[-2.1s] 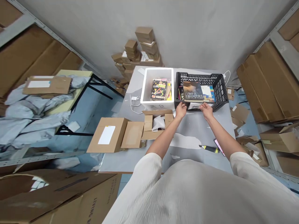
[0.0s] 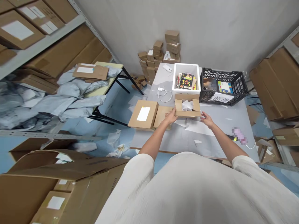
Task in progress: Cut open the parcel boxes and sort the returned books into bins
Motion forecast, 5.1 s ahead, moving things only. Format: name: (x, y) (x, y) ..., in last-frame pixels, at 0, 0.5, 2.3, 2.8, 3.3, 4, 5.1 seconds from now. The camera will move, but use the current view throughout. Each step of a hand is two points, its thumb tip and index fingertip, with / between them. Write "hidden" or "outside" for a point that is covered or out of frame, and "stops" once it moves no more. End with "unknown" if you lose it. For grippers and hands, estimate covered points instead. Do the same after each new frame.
open cardboard box with packing material: (187, 107) (187, 107) (275, 142) (297, 174) hidden hidden hidden
small taped cardboard parcel: (162, 116) (162, 116) (162, 116) (162, 116) (162, 116) (162, 116) (170, 118)
left hand: (177, 117)/(176, 107) (177, 112)/(175, 108) (259, 138)/(261, 134) (281, 158)/(288, 153) (241, 133)/(243, 128) (184, 126)/(184, 120) (173, 135)/(173, 128)
right hand: (199, 120)/(200, 112) (197, 114)/(199, 111) unknown

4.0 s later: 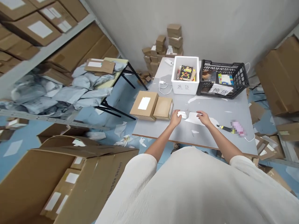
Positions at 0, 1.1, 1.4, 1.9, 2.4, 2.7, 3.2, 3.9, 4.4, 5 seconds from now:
small taped cardboard parcel: (163, 108) (169, 109) (177, 110) (194, 115) (200, 118) (200, 118) (201, 117) (200, 119) (201, 116) (199, 120)
left hand: (180, 115)/(181, 110) (170, 124)/(171, 117) (174, 124)/(176, 118) (189, 127)/(191, 121) (190, 119)/(188, 112) (195, 116)/(191, 111) (192, 111)/(190, 112) (191, 117)/(191, 110) (191, 115)/(192, 111) (190, 122)/(188, 115)
right hand: (197, 115)/(196, 112) (177, 106)/(178, 103) (185, 109)/(186, 108) (205, 117)/(206, 116) (212, 122)/(212, 124) (209, 116)/(212, 113) (213, 114)/(214, 113) (210, 118)/(211, 116) (211, 117)/(212, 115) (208, 123)/(212, 119)

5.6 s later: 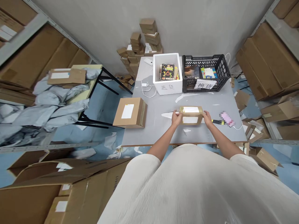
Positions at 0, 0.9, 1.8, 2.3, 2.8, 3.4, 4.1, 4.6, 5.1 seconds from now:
small taped cardboard parcel: (191, 116) (190, 116) (176, 115) (194, 113) (183, 116) (187, 116) stops
black and yellow utility knife: (218, 122) (218, 122) (218, 122) (218, 122) (218, 122) (218, 122) (213, 121) (213, 119) (200, 110)
left hand: (181, 113)/(177, 110) (180, 116)/(178, 113) (169, 116)/(167, 111) (190, 115)/(190, 109) (177, 118)/(174, 111) (182, 121)/(180, 114) (184, 125)/(186, 118) (185, 125)/(186, 118) (182, 126)/(184, 118)
right hand: (202, 114)/(203, 111) (201, 114)/(200, 118) (180, 115)/(181, 113) (200, 112)/(200, 111) unknown

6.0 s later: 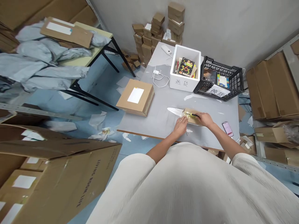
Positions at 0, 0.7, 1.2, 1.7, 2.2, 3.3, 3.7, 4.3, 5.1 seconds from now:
black and yellow utility knife: (193, 115) (193, 115) (193, 114) (193, 114) (193, 115) (201, 116) (205, 118) (205, 118) (219, 121)
right hand: (196, 116)/(195, 116) (197, 116)/(196, 116) (196, 116)/(195, 116) (197, 117)/(196, 117) (197, 117)/(196, 116) (204, 118)/(202, 118) (210, 120)/(207, 119) (209, 120)/(206, 119) (220, 122)/(218, 122)

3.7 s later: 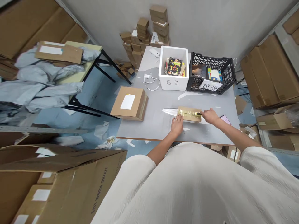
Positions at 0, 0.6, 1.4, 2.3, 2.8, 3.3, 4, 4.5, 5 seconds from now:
black and yellow utility knife: (199, 114) (198, 114) (212, 115) (208, 116) (200, 112) (200, 111) (197, 111) (199, 112) (205, 114)
left hand: (181, 126)/(184, 115) (181, 126)/(184, 116) (185, 123)/(187, 114) (190, 121)/(191, 115) stops
right hand: (204, 116)/(202, 115) (204, 115)/(202, 115) (215, 116)/(214, 116) (209, 117)/(208, 117) (202, 113)/(201, 113) (201, 112)/(200, 112) (199, 112)/(198, 113) (201, 114)/(199, 114) (207, 116)/(206, 117)

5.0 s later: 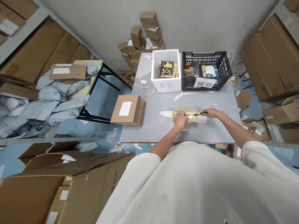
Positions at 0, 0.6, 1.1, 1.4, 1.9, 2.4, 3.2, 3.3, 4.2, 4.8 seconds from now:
black and yellow utility knife: (202, 113) (208, 122) (204, 115) (197, 114) (195, 115) (206, 116) (204, 119) (202, 119) (195, 109) (193, 117)
left hand: (187, 121)/(188, 117) (187, 121)/(188, 116) (187, 121)/(188, 117) (187, 123)/(188, 117) (187, 123)/(189, 118) (187, 122)/(189, 115) (189, 115)/(192, 110) (190, 114)/(192, 110) (181, 122)/(182, 117) (184, 117)/(185, 112)
right hand: (204, 115)/(203, 116) (203, 123)/(208, 125) (204, 117)/(205, 119) (199, 114)/(198, 115) (197, 115)/(196, 115) (208, 117)/(208, 117) (204, 121)/(203, 118) (203, 121)/(202, 117) (195, 112)/(195, 110) (193, 117)/(193, 118)

